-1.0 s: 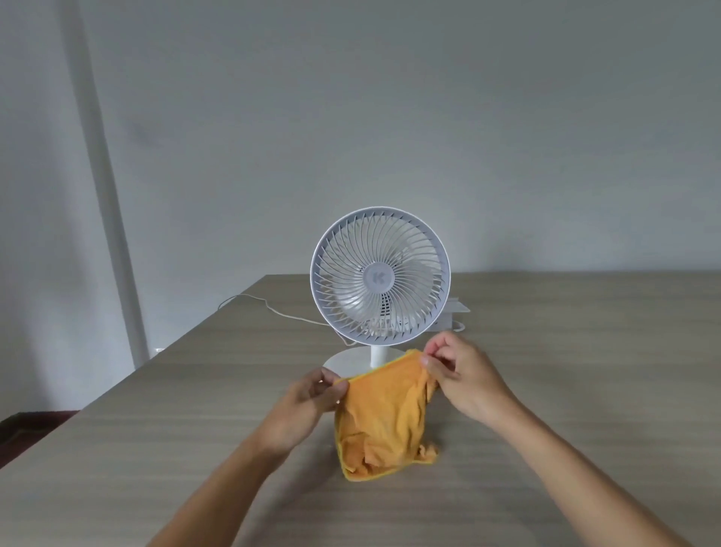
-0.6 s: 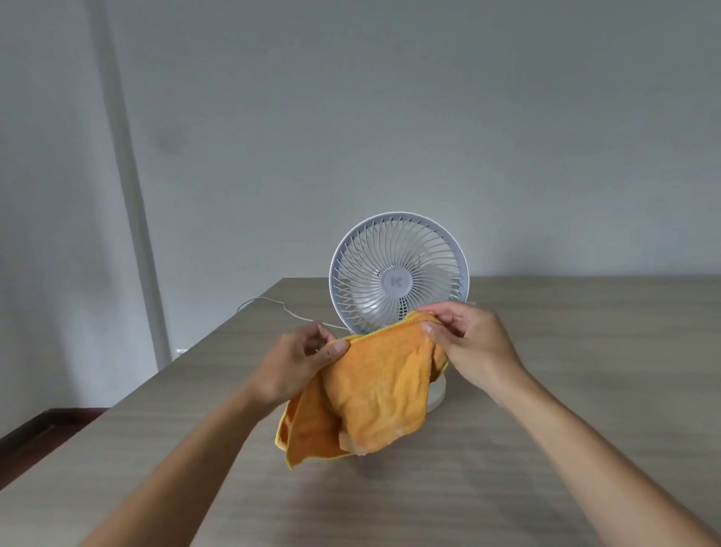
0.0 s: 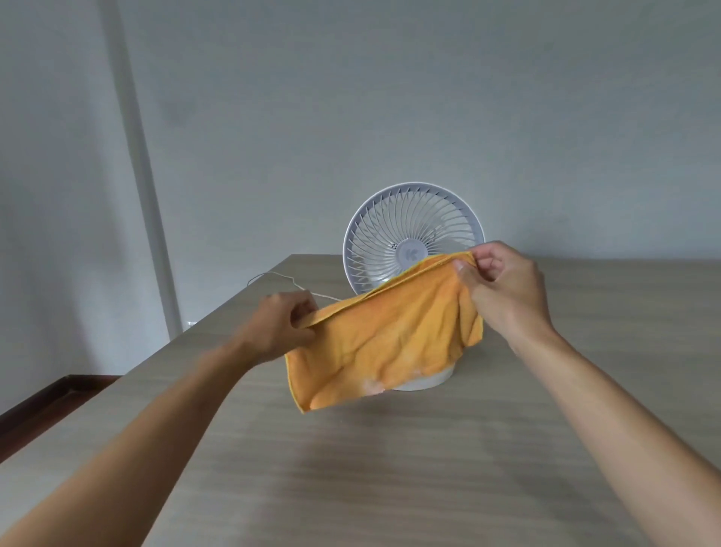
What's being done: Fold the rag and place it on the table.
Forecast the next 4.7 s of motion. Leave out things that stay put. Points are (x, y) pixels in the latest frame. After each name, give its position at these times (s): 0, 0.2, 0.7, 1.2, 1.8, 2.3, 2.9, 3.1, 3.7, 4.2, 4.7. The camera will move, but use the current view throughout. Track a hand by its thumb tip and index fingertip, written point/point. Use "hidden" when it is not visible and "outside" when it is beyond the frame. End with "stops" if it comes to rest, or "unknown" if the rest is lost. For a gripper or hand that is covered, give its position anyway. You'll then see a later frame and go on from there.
orange rag: (385, 333) (372, 322) (361, 427) (363, 435) (351, 439) (359, 478) (338, 459) (334, 434) (338, 434) (275, 419) (273, 418)
left hand: (309, 338)/(311, 327) (280, 308)/(300, 302) (266, 425)/(301, 413) (346, 407)/(338, 369) (393, 530)/(405, 484) outside (307, 422)/(301, 433) (301, 394)/(298, 399) (338, 439)/(308, 401) (270, 426)/(261, 385) (278, 408)/(266, 382)
right hand: (456, 260)/(463, 259) (441, 272)/(447, 270) (443, 494)/(425, 460) (393, 463)/(396, 422) outside/(408, 450) outside/(446, 537) (384, 423)/(382, 415) (365, 389)/(366, 382) (359, 431)/(355, 407) (291, 415)/(309, 409) (353, 413)/(362, 405)

